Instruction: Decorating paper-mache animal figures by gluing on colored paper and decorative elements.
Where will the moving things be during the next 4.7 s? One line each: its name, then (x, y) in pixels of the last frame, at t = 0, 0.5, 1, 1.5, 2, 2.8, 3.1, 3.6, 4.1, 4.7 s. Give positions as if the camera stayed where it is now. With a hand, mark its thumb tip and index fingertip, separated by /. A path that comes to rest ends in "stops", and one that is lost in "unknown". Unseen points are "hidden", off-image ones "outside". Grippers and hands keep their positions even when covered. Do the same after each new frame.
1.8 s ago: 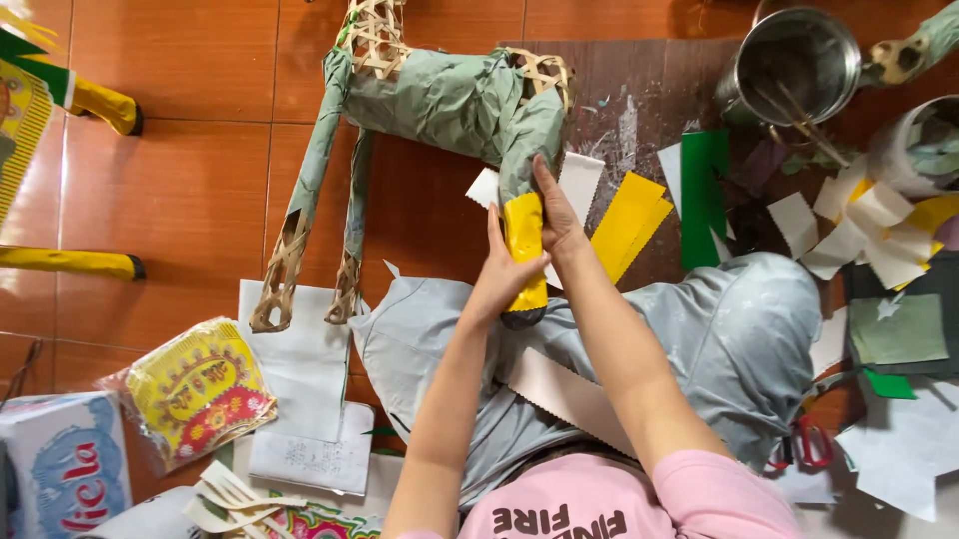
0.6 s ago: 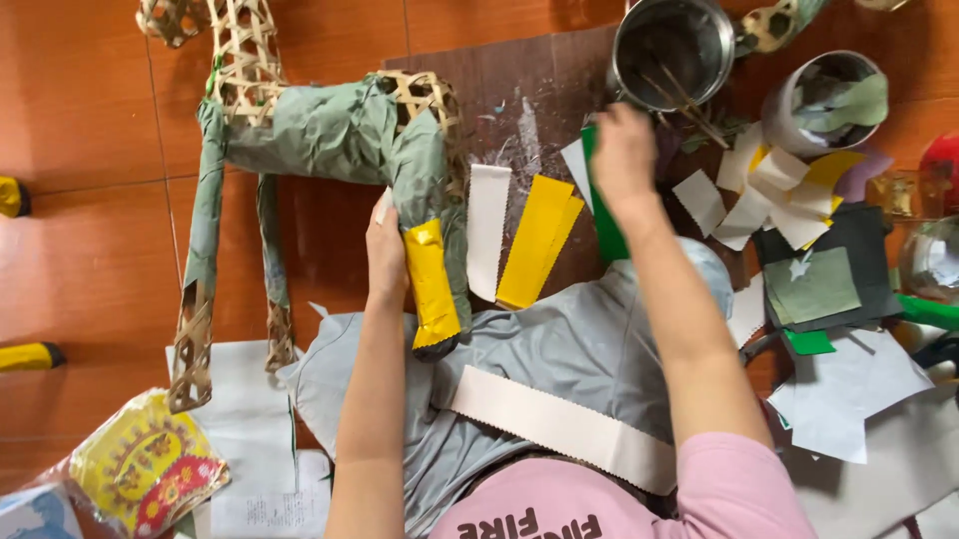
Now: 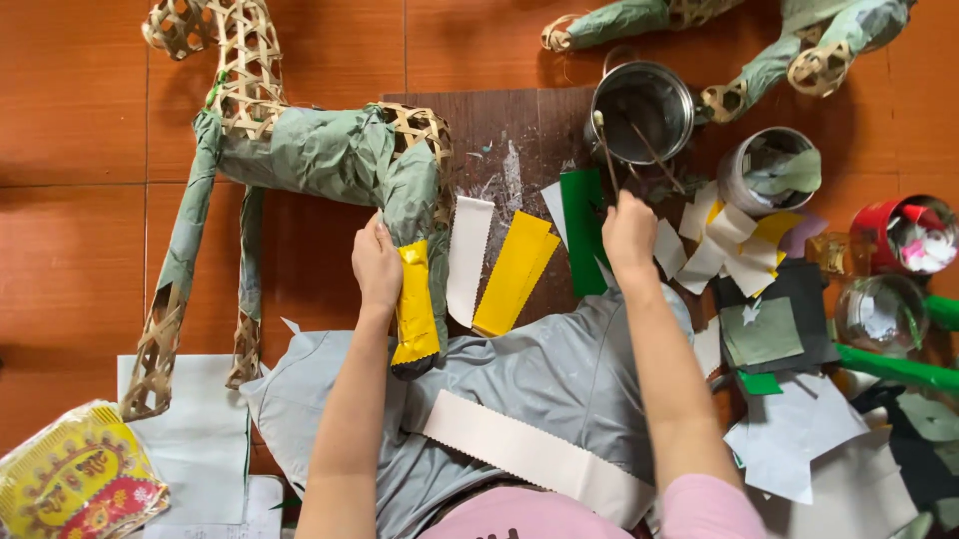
paper-mache horse on a bamboo frame: (322, 153) (319, 154) (325, 153) (323, 151) (321, 150) (318, 146) (327, 136) (320, 134) (406, 106) (516, 115)
wooden glue stick: (607, 157) (542, 162) (420, 260) (411, 242) (501, 203) (660, 148) stops
left hand: (378, 223)/(380, 208) (380, 219)/(396, 206) (373, 222)/(391, 204) (347, 229)/(393, 206) (354, 218)/(396, 196) (417, 245)/(381, 210) (440, 276)/(441, 258) (233, 361)/(242, 335) (194, 327)/(201, 295) (429, 383)/(424, 353)
right hand: (609, 203)/(616, 202) (566, 205)/(554, 193) (449, 312)/(429, 275) (426, 301)/(421, 264) (534, 284)/(513, 251) (472, 196)/(485, 154) (406, 190)/(457, 136) (453, 243)/(474, 215) (526, 237)/(524, 207) (790, 339)/(788, 340)

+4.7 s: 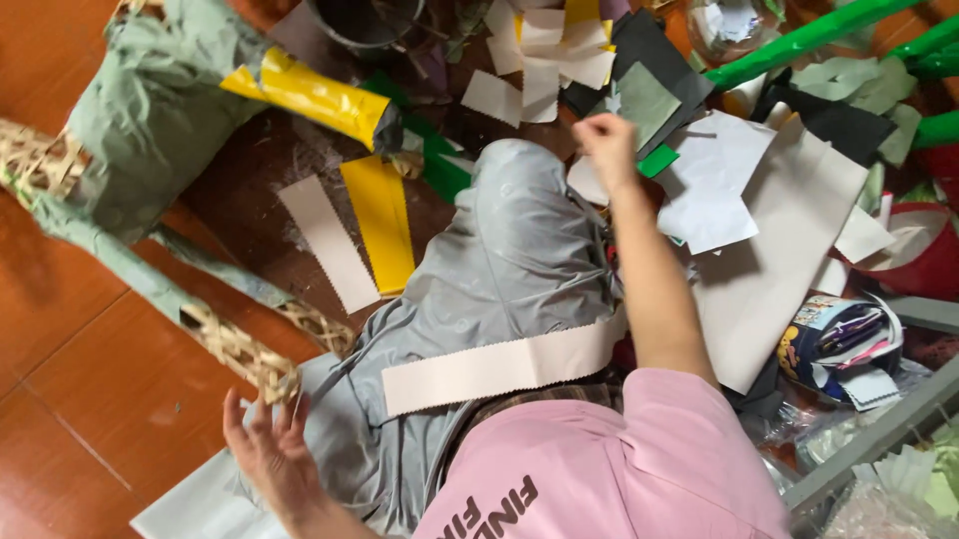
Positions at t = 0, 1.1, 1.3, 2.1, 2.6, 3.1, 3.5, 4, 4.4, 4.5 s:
paper-mache horse on a bamboo frame: (150, 127) (188, 169) (188, 169) (188, 169) (188, 169) (188, 169) (188, 169) (188, 169) (186, 190) (189, 190)
black paper piece: (667, 82) (696, 111) (676, 66) (349, 361) (335, 384) (334, 379) (282, 401) (292, 383) (288, 371) (287, 369)
left hand: (256, 419)/(244, 395) (281, 412)/(276, 400) (298, 402)/(313, 393) (285, 434)/(285, 407) (260, 463)/(237, 462) (268, 443)/(276, 415) (246, 460)/(262, 423) (262, 427)/(252, 424) (225, 419)/(219, 417) (224, 415)/(216, 415)
right hand: (577, 123)/(578, 125) (738, 91)/(743, 79) (652, 119)/(650, 115) (338, 375)/(335, 367) (322, 376)/(310, 367) (320, 361)/(306, 347) (287, 426)/(261, 435) (243, 399)/(255, 390) (231, 392)/(240, 385) (231, 392)/(241, 384)

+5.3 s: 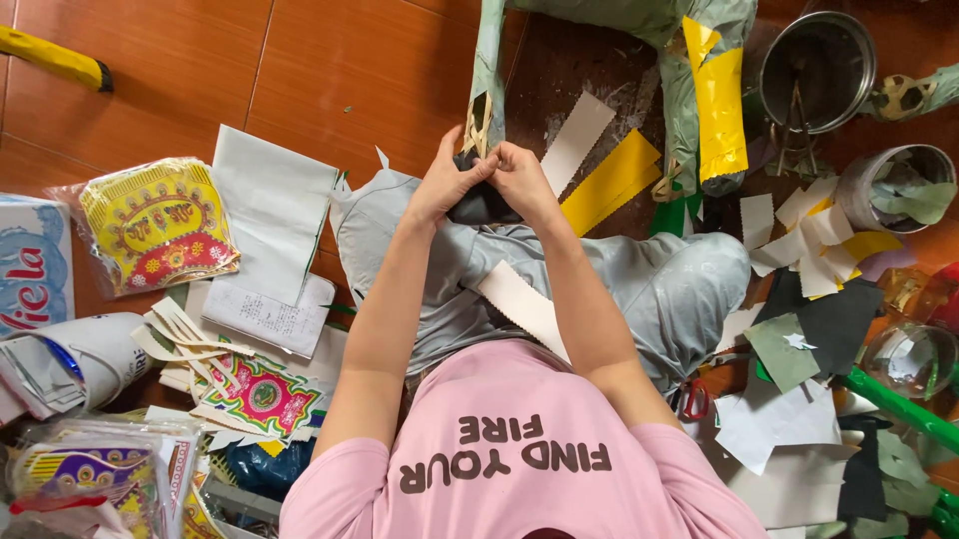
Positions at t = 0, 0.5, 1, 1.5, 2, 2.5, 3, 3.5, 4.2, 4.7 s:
paper-mache horse on a bamboo frame: (607, 12) (603, 3) outside (613, 16) (672, 60) (695, 117) outside outside outside outside
black paper piece: (479, 198) (483, 194) (481, 193) (474, 193) (472, 189) (473, 200) (463, 216) (478, 224) (480, 227) (493, 203)
long yellow paper strip with white back: (524, 307) (524, 307) (524, 307) (524, 307) (524, 307) (523, 315) (627, 260) (740, 220) (714, 202) (647, 228)
left hand: (496, 159)/(464, 123) (495, 168)/(478, 142) (499, 156)/(490, 146) (500, 156)/(493, 156) (490, 147)/(489, 162) (496, 159)/(494, 165) (483, 178)/(486, 166) (494, 185)/(494, 189) (482, 177)/(490, 188) (486, 138)/(472, 122)
right hand: (477, 159)/(487, 168) (515, 219)/(506, 203) (502, 171)/(506, 170) (492, 175)/(495, 153) (519, 233)/(526, 227) (553, 308)/(558, 297) (683, 264)/(678, 247) (860, 98)/(856, 99) (759, 115)/(758, 86) (549, 194)/(538, 170)

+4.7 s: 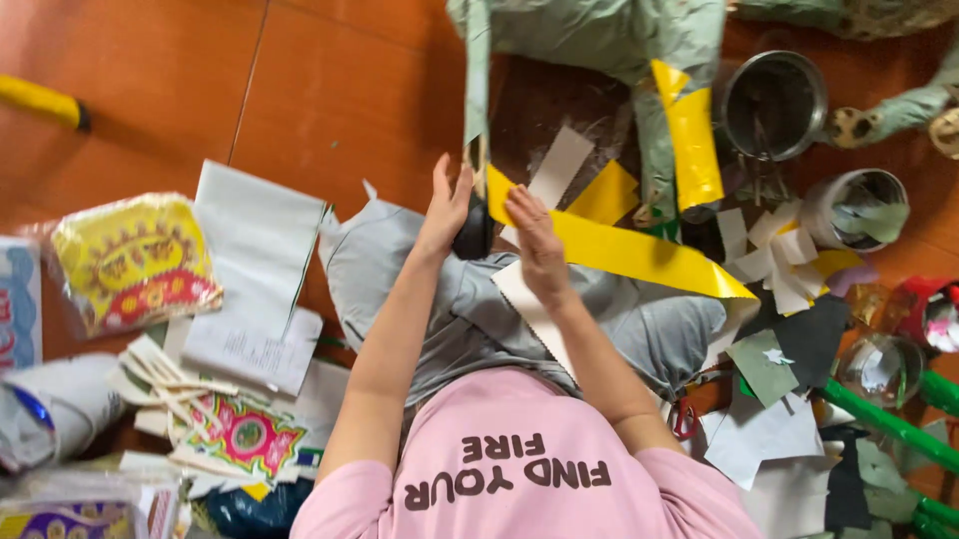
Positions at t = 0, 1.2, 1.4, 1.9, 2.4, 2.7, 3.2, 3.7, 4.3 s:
paper-mache horse on a bamboo frame: (577, 27) (570, 44) (570, 44) (569, 30) (568, 32) (561, 58) (578, 63) (596, 58) (581, 53)
black paper piece: (474, 232) (470, 247) (470, 247) (480, 255) (480, 254) (479, 253) (459, 266) (470, 253) (470, 262)
long yellow paper strip with white back: (622, 252) (556, 218) (558, 220) (567, 232) (573, 235) (519, 222) (386, 138) (523, 158) (520, 164)
left hand: (464, 172)/(451, 157) (439, 219)/(444, 225) (446, 224)/(437, 211) (494, 224)/(475, 199) (478, 223)/(460, 196) (466, 216)/(454, 191) (461, 131)/(434, 86) (485, 195)/(468, 183) (484, 214)/(470, 189)
right hand: (526, 222)/(514, 200) (508, 220)/(504, 211) (503, 222)/(499, 213) (502, 225)/(500, 216) (464, 195)/(458, 210) (459, 195)/(456, 197) (454, 216)/(492, 174) (504, 197)/(497, 212) (464, 186)/(462, 197)

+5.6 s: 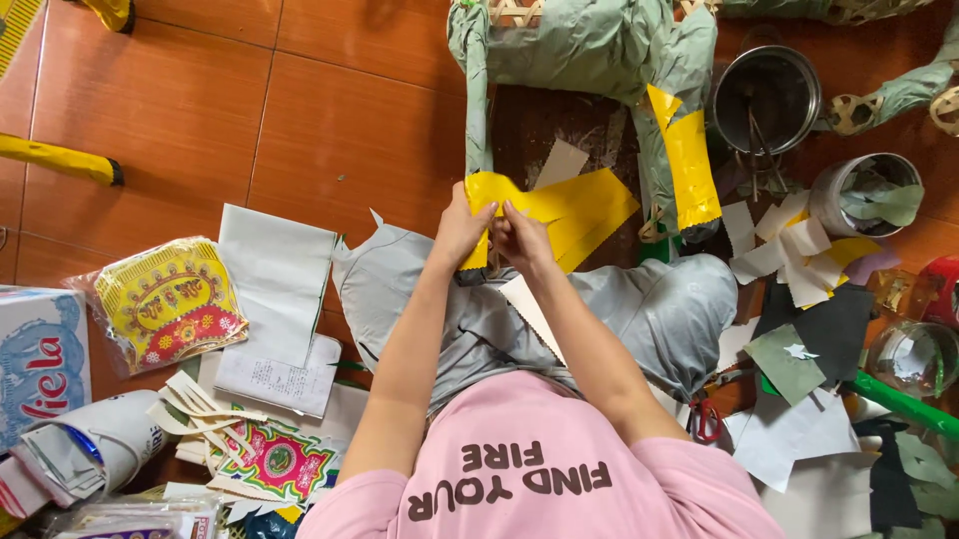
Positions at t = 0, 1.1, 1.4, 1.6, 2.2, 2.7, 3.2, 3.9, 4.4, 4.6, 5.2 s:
paper-mache horse on a bamboo frame: (577, 48) (589, 52) (586, 48) (578, 44) (598, 63) (596, 57) (595, 41) (602, 49) (595, 56) (588, 50) (582, 61)
wooden glue stick: (752, 147) (752, 147) (752, 147) (752, 147) (752, 147) (752, 147) (752, 147) (752, 147) (752, 147) (752, 147) (774, 174)
black paper piece: (470, 275) (479, 295) (471, 289) (469, 287) (484, 301) (482, 309) (474, 299) (487, 311) (477, 324) (468, 319) (461, 310)
long yellow paper strip with white back: (509, 207) (475, 112) (509, 162) (485, 171) (485, 251) (478, 241) (481, 193) (486, 240) (477, 244) (471, 234) (465, 226)
left hand: (495, 199)/(480, 184) (503, 128)/(485, 65) (481, 168)/(458, 152) (495, 183)/(486, 173) (493, 207)/(485, 183) (463, 168)/(409, 129) (485, 145)/(463, 124) (507, 205)/(465, 143) (463, 134)/(429, 95) (467, 128)/(473, 115) (471, 139)/(470, 109)
right hand: (512, 198)/(505, 211) (487, 183)/(494, 170) (506, 173)/(504, 168) (504, 173)/(498, 172) (481, 174)/(474, 186) (477, 162)/(472, 166) (506, 150)/(500, 154) (477, 132)/(466, 145) (495, 137)/(500, 113) (642, 150)/(642, 131) (790, 187)/(792, 174)

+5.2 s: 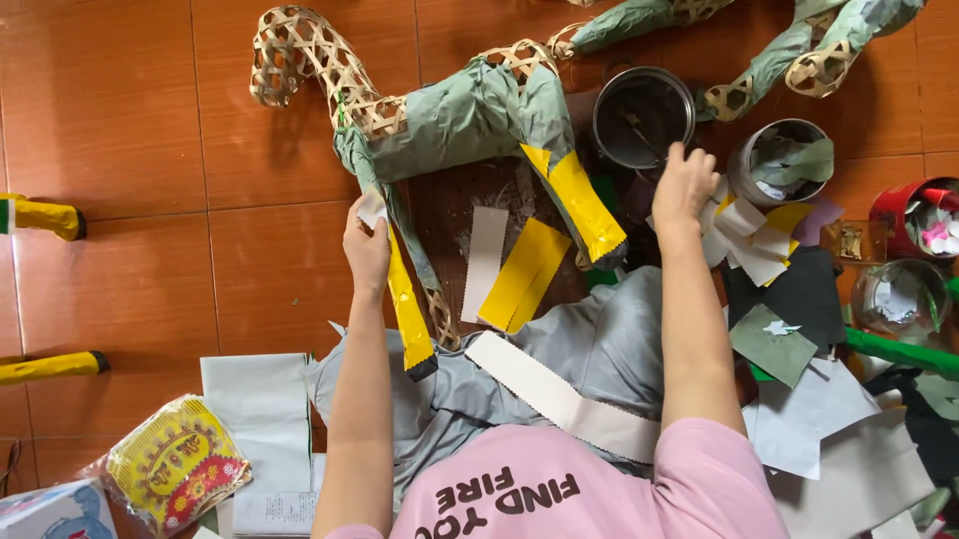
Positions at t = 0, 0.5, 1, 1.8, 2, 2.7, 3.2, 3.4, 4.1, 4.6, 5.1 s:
paper-mache horse on a bamboo frame: (450, 126) (449, 130) (450, 133) (442, 150) (433, 158) (431, 164) (429, 135) (440, 134) (420, 142) (430, 142) (396, 115)
wooden glue stick: (659, 157) (608, 183) (494, 182) (644, 145) (645, 175) stops
black paper piece: (421, 368) (415, 371) (442, 371) (444, 375) (434, 374) (430, 368) (433, 357) (442, 361) (420, 368) (425, 354) (382, 275)
long yellow paper strip with white back: (402, 292) (399, 300) (420, 302) (416, 304) (410, 310) (407, 296) (414, 296) (424, 308) (393, 290) (404, 290) (330, 190)
left hand: (381, 218)/(371, 194) (368, 216)/(365, 193) (388, 234)/(374, 202) (389, 238)/(362, 203) (385, 223)/(362, 200) (376, 228)/(356, 205) (393, 234)/(375, 229) (389, 230)/(372, 224) (359, 200)/(388, 204) (385, 204)/(350, 178) (372, 270)/(404, 259)
right hand: (676, 164)/(674, 152) (618, 216)/(615, 208) (537, 219)/(527, 206) (652, 173)/(653, 159) (554, 206)/(547, 192) (407, 234)/(408, 231) (409, 219)/(410, 212) (381, 214)/(386, 220) (378, 308)/(381, 285) (383, 304)/(388, 280) (333, 217)/(340, 210)

